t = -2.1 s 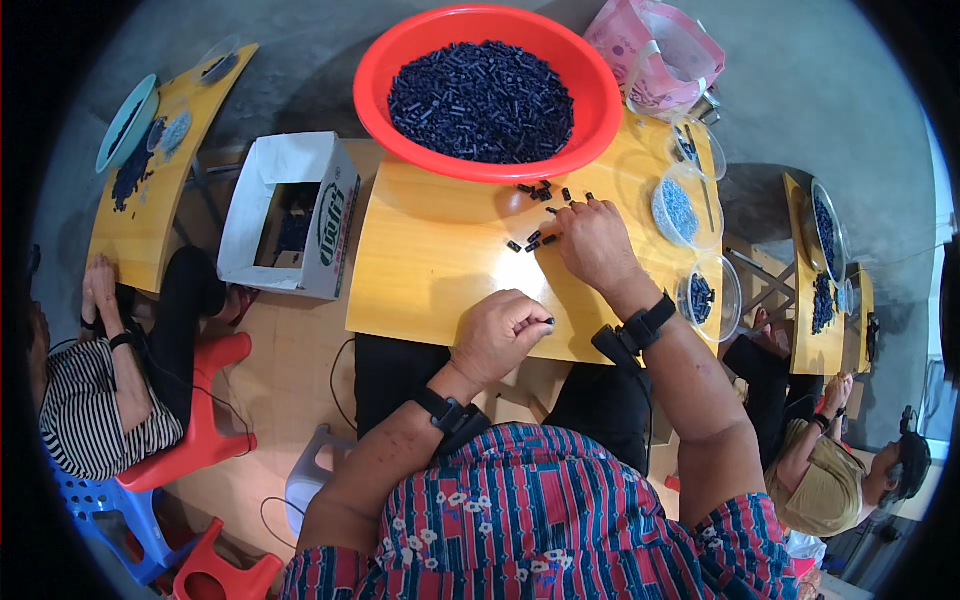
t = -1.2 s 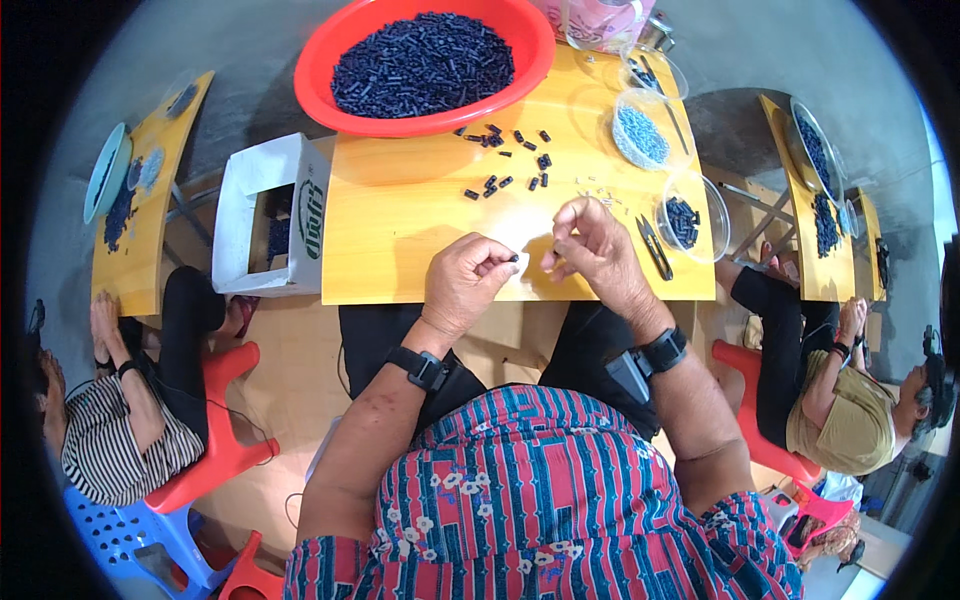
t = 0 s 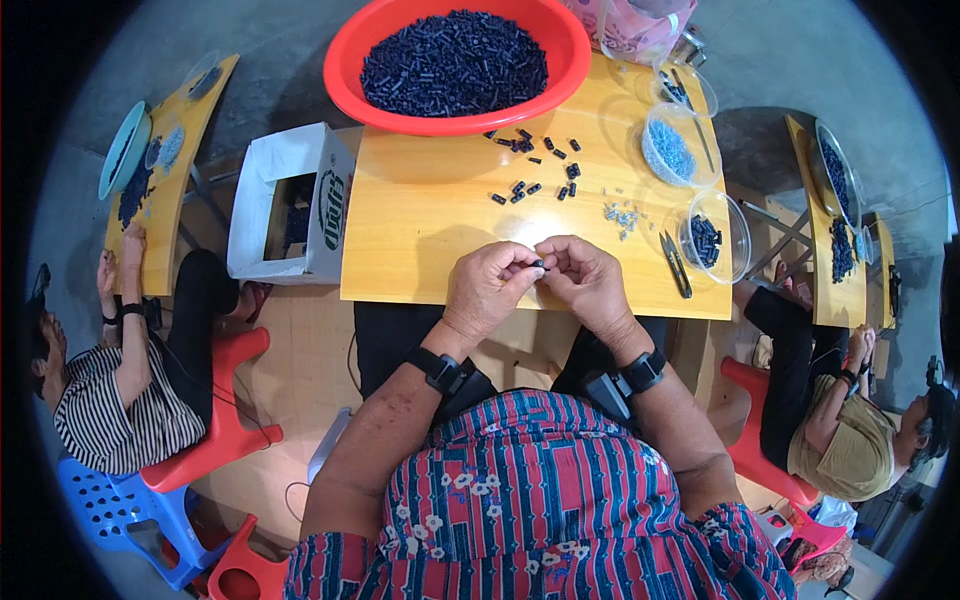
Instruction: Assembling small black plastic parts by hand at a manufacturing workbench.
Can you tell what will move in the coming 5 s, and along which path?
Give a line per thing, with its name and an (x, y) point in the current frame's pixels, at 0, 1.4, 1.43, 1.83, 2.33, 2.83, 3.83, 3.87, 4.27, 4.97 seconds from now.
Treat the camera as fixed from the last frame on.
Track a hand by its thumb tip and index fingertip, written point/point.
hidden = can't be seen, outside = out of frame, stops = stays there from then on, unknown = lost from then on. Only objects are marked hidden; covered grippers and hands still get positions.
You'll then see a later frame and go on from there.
left hand: (533, 270)/(532, 263) (529, 270)/(529, 264) (529, 271)/(529, 265) (530, 273)/(528, 266) (533, 272)/(527, 266) (534, 272)/(526, 264) (530, 265)/(528, 260) (529, 265)/(528, 260) (534, 273)/(530, 269) (537, 293)/(533, 277)
right hand: (542, 275)/(537, 252) (555, 256)/(545, 257) (555, 256)/(545, 257) (552, 257)/(543, 258) (551, 267)/(548, 254) (545, 267)/(541, 254) (548, 262)/(540, 247) (547, 263)/(539, 247) (549, 265)/(542, 256) (501, 246)/(494, 213)

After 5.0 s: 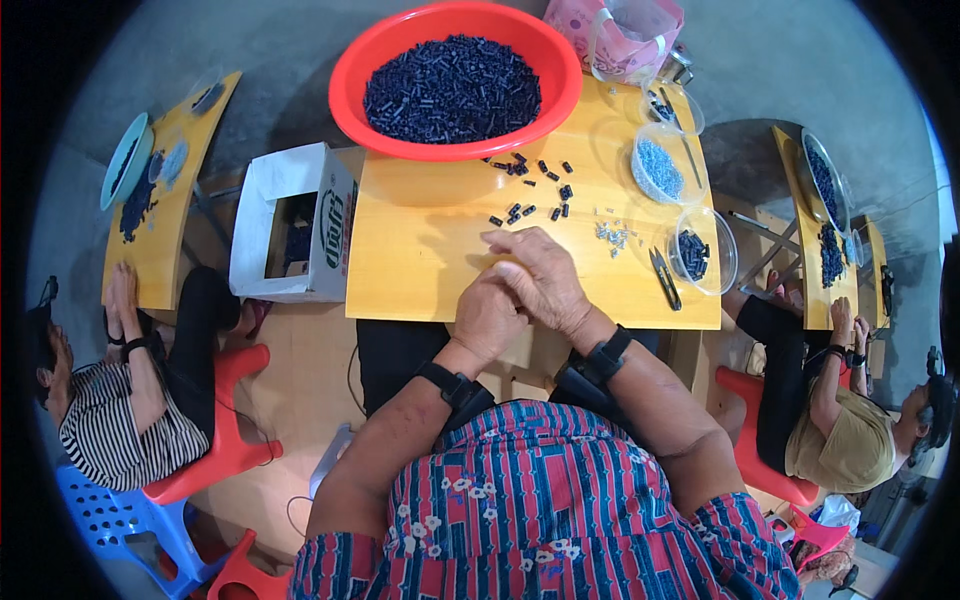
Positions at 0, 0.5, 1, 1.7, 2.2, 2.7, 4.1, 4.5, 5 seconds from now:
small black plastic tube: (495, 220) (495, 220) (495, 220) (495, 220) (495, 220) (495, 220) (495, 220) (493, 225) (524, 250)
left hand: (533, 310)/(529, 294) (534, 303)/(531, 279) (530, 318)/(529, 292) (532, 299)/(528, 296) (528, 297)/(523, 297) (522, 290)/(516, 291) (533, 305)/(538, 297) stops
right hand: (499, 265)/(491, 234) (470, 307)/(469, 262) (470, 332)/(464, 273) (553, 249)/(534, 236) (533, 308)/(528, 280) (525, 298)/(526, 286) (538, 233)/(534, 220) (504, 238)/(501, 221) (533, 255)/(533, 249)

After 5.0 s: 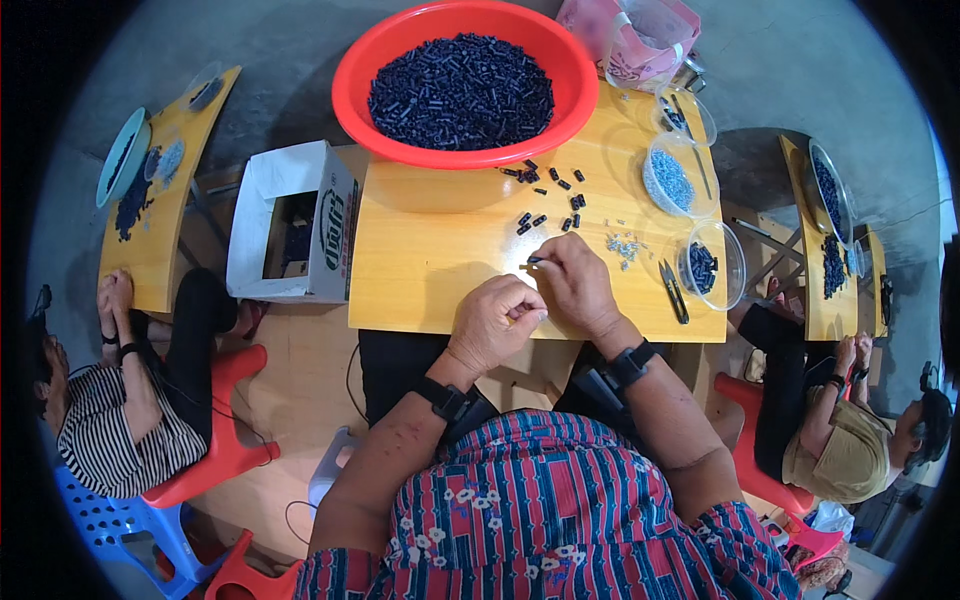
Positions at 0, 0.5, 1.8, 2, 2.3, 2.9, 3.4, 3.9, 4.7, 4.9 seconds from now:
small black plastic tube: (534, 261) (544, 294) (538, 297) (538, 299) (543, 305) stops
right hand: (541, 265)/(542, 258) (548, 297)/(555, 290) (546, 301)/(540, 295) (559, 296)/(555, 289) (611, 247)/(610, 241) (584, 226)/(578, 218) (583, 224)/(580, 222) (595, 243)/(590, 240) (604, 272)/(605, 257) (559, 282)/(550, 254)

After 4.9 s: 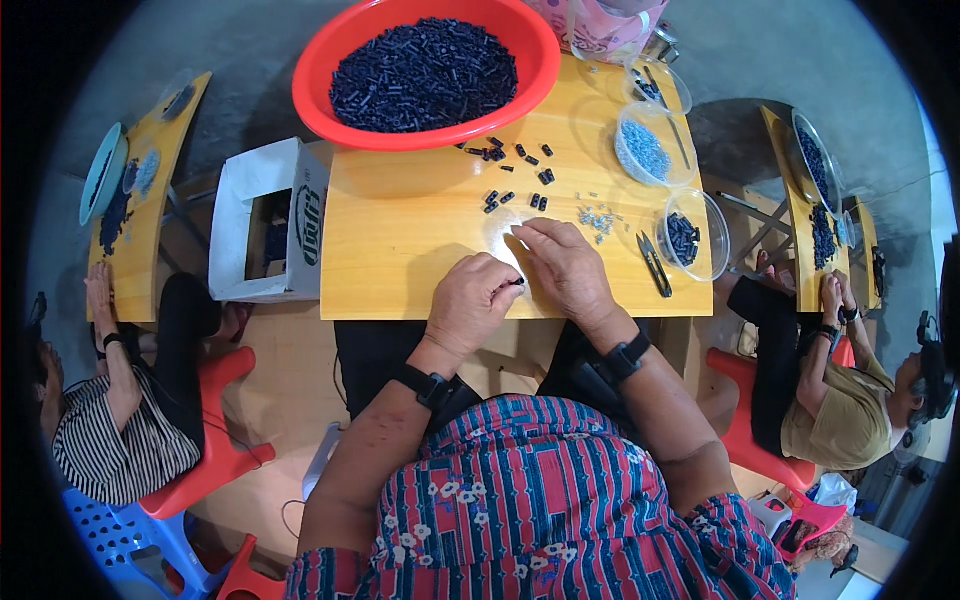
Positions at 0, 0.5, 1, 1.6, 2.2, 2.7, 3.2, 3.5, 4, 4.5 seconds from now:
right hand: (532, 261)/(521, 233) (555, 240)/(546, 219) (565, 236)/(570, 209) (572, 242)/(570, 240) (571, 241)/(563, 229) (537, 269)/(527, 264) (530, 271)/(518, 270) (531, 272)/(519, 270) (529, 278)/(523, 273) (530, 280)/(525, 273)

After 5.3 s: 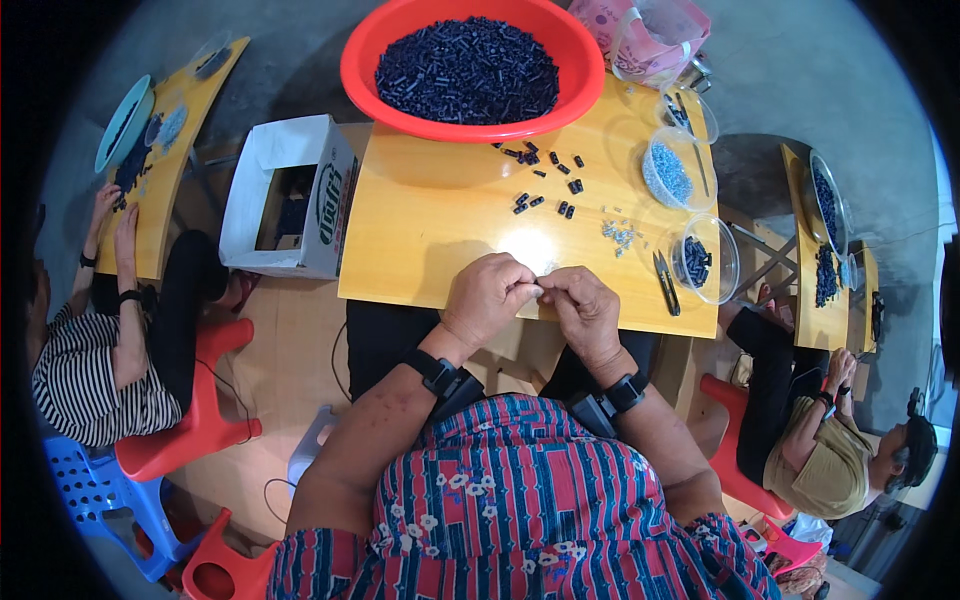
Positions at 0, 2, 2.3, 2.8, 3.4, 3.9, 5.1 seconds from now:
small black plastic tube: (535, 280) (543, 300) stops
left hand: (534, 289)/(524, 285) (539, 305)/(534, 301) stops
right hand: (552, 290)/(543, 279) (555, 187)/(550, 165) (537, 180)/(538, 158) (524, 191)/(528, 164) (534, 183)/(532, 165) (542, 187)/(533, 177) (530, 177)/(530, 166)

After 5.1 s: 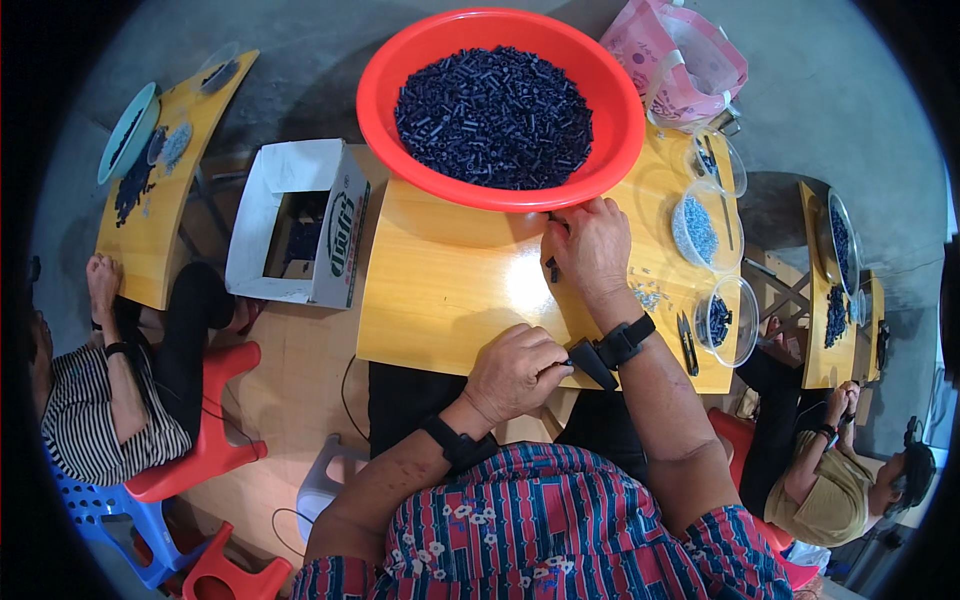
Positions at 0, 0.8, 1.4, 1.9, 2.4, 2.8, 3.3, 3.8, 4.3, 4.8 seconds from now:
small black plastic tube: (567, 361) (564, 361) (555, 357) (561, 352) (556, 353) (558, 359) (525, 301) (527, 246) stops
left hand: (566, 369)/(558, 364) (562, 368)/(553, 364) (558, 363)/(550, 358) (559, 360)/(552, 355) (554, 360)/(548, 354) (556, 368)/(550, 358) (524, 313)/(518, 305) (526, 254)/(519, 249) stops
right hand: (557, 229)/(558, 217) (538, 230)/(548, 217) (538, 240)/(545, 223) (744, 313)/(748, 318) (649, 328)/(655, 300) (563, 260)/(609, 213) (524, 251)/(568, 187) (559, 242)/(566, 194) (535, 246)/(549, 197) (533, 228)/(534, 207)

